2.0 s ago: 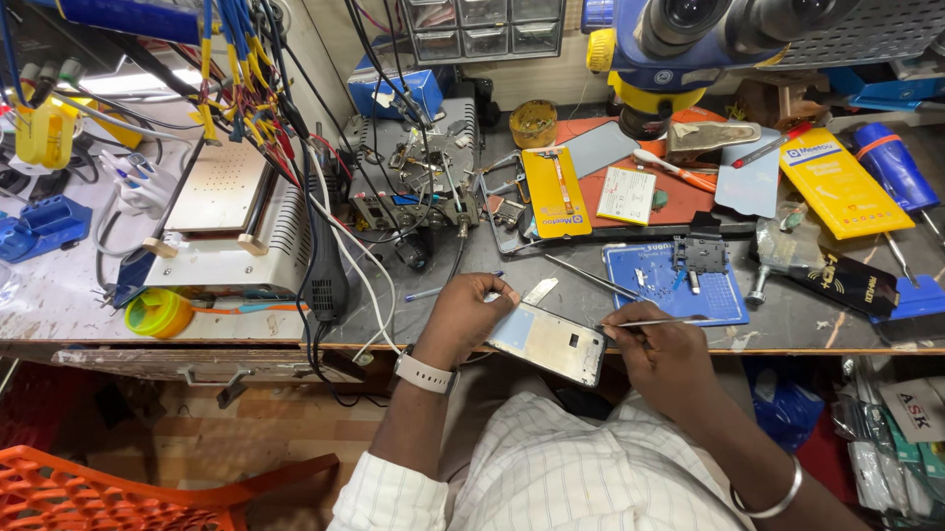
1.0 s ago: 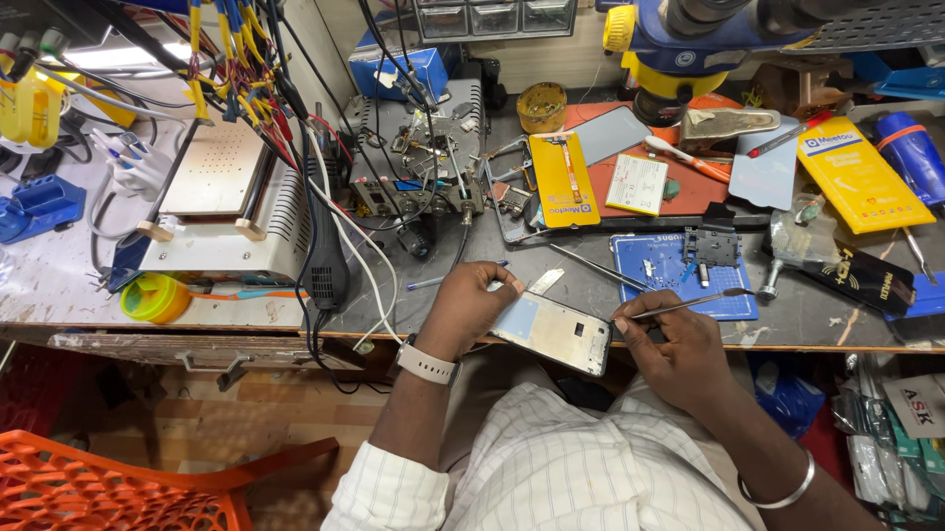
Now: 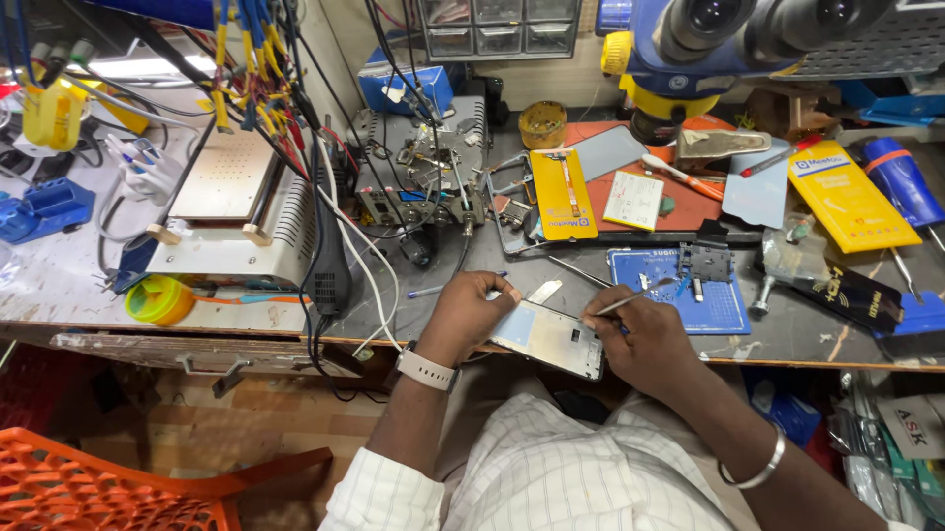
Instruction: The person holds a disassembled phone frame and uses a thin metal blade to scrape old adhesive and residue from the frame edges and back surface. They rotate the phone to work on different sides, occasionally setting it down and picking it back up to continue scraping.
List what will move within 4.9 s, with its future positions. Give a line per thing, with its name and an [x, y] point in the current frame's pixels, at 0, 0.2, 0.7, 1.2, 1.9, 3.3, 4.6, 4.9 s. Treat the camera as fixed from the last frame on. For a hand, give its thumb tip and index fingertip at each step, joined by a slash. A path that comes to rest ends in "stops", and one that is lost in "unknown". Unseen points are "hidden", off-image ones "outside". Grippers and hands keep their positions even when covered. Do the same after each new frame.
double-ended metal pry tool: [632, 298] [650, 308] [643, 309] [629, 305] [663, 321] [663, 325] [658, 184] [658, 184]
thin metal blade knife: [585, 274] [585, 274] [585, 274] [585, 274] [585, 274] [585, 274] [585, 274] [599, 259]
right hand: [596, 320]/[599, 316] [612, 325]/[614, 318] [616, 325]/[608, 319] [608, 321]/[601, 317] [628, 329]/[616, 322] [619, 331]/[620, 321] [612, 301]/[612, 279] [612, 291]/[609, 273]

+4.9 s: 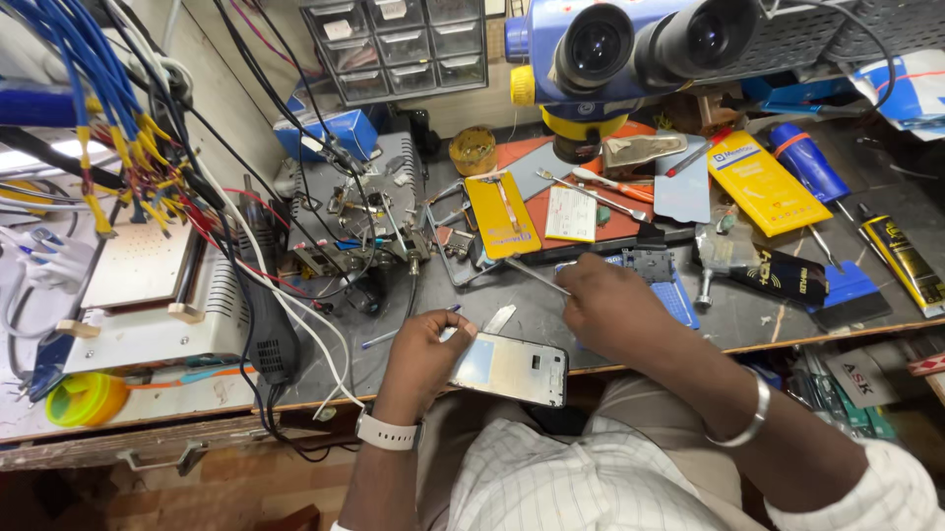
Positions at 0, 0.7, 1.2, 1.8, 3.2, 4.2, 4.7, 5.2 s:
thin metal blade knife: [546, 280] [626, 383] [607, 385] [625, 395] [572, 390] [588, 395] [590, 393] [573, 387]
right hand: [569, 301]/[563, 283] [596, 370]/[597, 360] [581, 370]/[581, 358] [585, 370]/[585, 361] [550, 371]/[546, 362] [559, 369]/[560, 366] [557, 369]/[553, 358] [549, 366]/[546, 356]

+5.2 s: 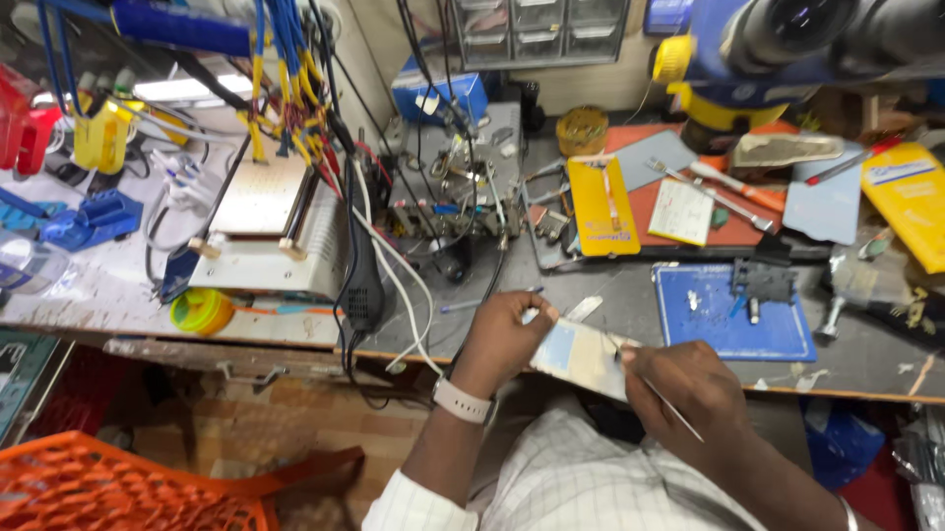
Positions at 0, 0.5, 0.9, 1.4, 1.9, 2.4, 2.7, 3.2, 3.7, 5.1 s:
disassembled phone frame: [586, 358] [577, 352] [573, 349] [575, 347] [573, 348] [570, 349] [583, 355] [586, 356] [579, 353] [571, 347]
thin metal blade knife: [661, 398] [634, 387] [642, 390] [637, 387] [640, 385] [639, 388] [678, 400] [706, 420] [687, 415] [630, 367]
left hand: [554, 313]/[550, 320] [540, 321]/[551, 316] [538, 324]/[540, 288] [541, 323]/[542, 287] [543, 325]/[548, 303] [540, 327]/[551, 312] [538, 326]/[550, 311] [537, 325]/[547, 313] [531, 324]/[543, 312] [539, 321]/[533, 285]
right hand: [623, 369]/[623, 358] [601, 363]/[598, 346] [604, 362]/[598, 344] [601, 361]/[591, 340] [601, 364]/[593, 343] [604, 364]/[595, 347] [635, 374]/[627, 356] [658, 384]/[655, 364] [650, 381]/[647, 365] [599, 350]/[596, 342]

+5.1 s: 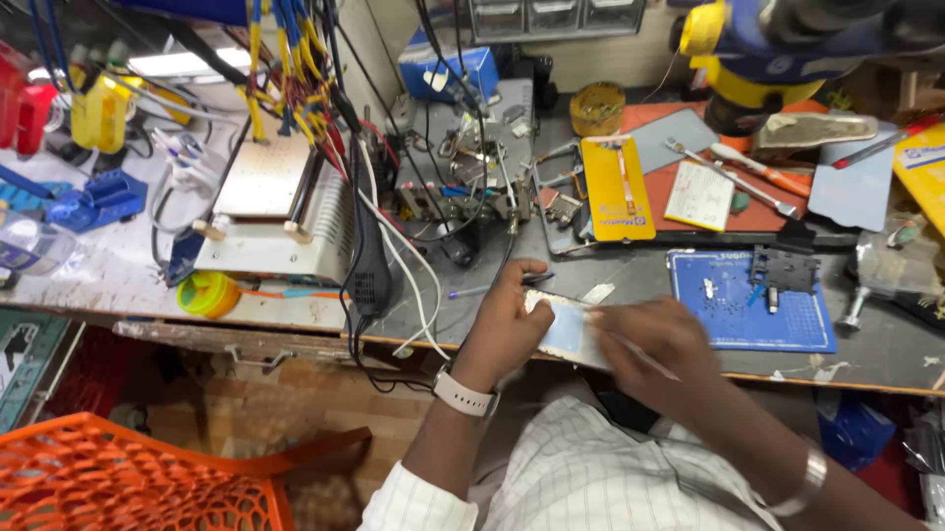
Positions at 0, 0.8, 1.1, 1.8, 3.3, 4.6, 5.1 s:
disassembled phone frame: [580, 333] [596, 339] [575, 333] [601, 337] [582, 336] [598, 331] [597, 332]
thin metal blade knife: [641, 355] [697, 375] [613, 358] [731, 383] [721, 148] [660, 153] [660, 153]
orange and white toothbrush: [765, 170] [765, 170] [765, 170] [765, 170] hidden [687, 329] [670, 321]
left hand: [548, 307]/[543, 270] [549, 306]/[541, 266] [546, 304]/[539, 267] [549, 308]/[565, 295] [543, 305]/[557, 293] [550, 310]/[543, 264] [549, 311]/[540, 265]
right hand: [610, 337]/[607, 329] [641, 349]/[632, 334] [595, 340]/[586, 322] [668, 354]/[671, 343] [694, 156]/[704, 154] [722, 374]/[677, 318] [700, 358]/[654, 306]

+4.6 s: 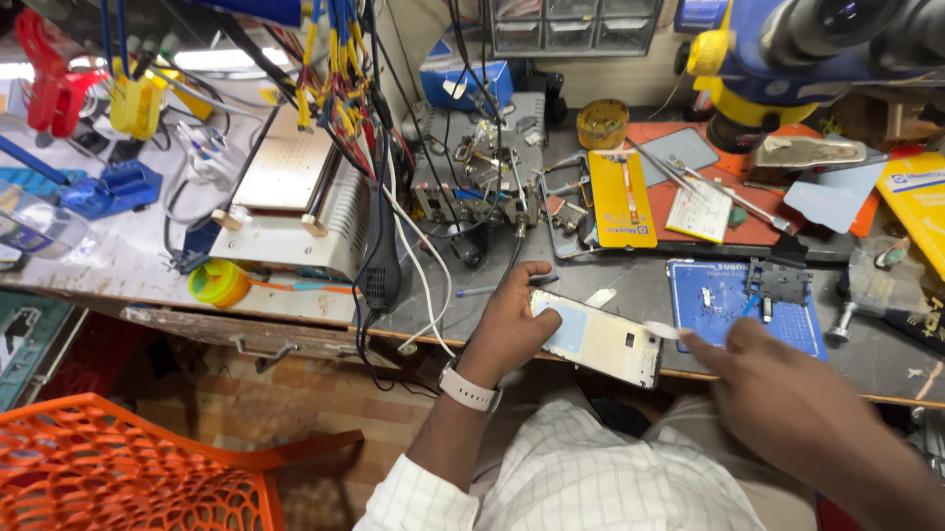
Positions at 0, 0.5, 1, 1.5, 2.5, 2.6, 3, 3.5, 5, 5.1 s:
disassembled phone frame: [596, 338] [595, 339] [596, 339] [590, 338] [574, 339] [568, 334] [569, 334] [566, 332] [590, 344] [590, 342]
orange and white toothbrush: [682, 338] [667, 329] [674, 339] [612, 325] [573, 308] [559, 302] [562, 302] [556, 300] [642, 337] [639, 334]
right hand: [715, 383]/[673, 327] [694, 366]/[652, 315] [703, 381]/[664, 328] [640, 361]/[606, 317] [613, 343]/[579, 307] [599, 343]/[566, 302] [604, 340]/[573, 305] [603, 343]/[567, 302] [673, 370]/[627, 324] [673, 374]/[632, 325]

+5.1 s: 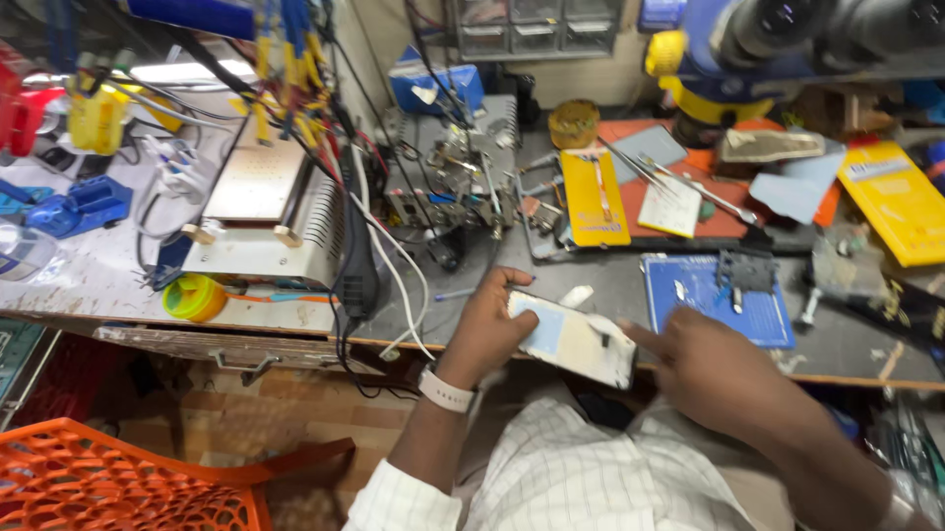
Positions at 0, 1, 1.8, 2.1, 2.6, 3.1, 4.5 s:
thin metal blade knife: [633, 165] [633, 165] [633, 165] [633, 165] [633, 165] [633, 165] [747, 320]
orange and white toothbrush: [620, 329] [594, 320] [612, 322] [656, 335] [656, 323] [670, 307] [782, 215]
left hand: [532, 318]/[530, 284] [522, 320]/[531, 297] [527, 322]/[535, 300] [525, 316]/[533, 294] [523, 316]/[528, 293] [518, 316]/[525, 294] [537, 349]/[518, 302]
right hand: [654, 367]/[613, 321] [640, 368]/[606, 323] [653, 363]/[617, 321] [683, 370]/[647, 327] [696, 372]/[658, 327] [706, 344]/[683, 306] [694, 330]/[706, 323]

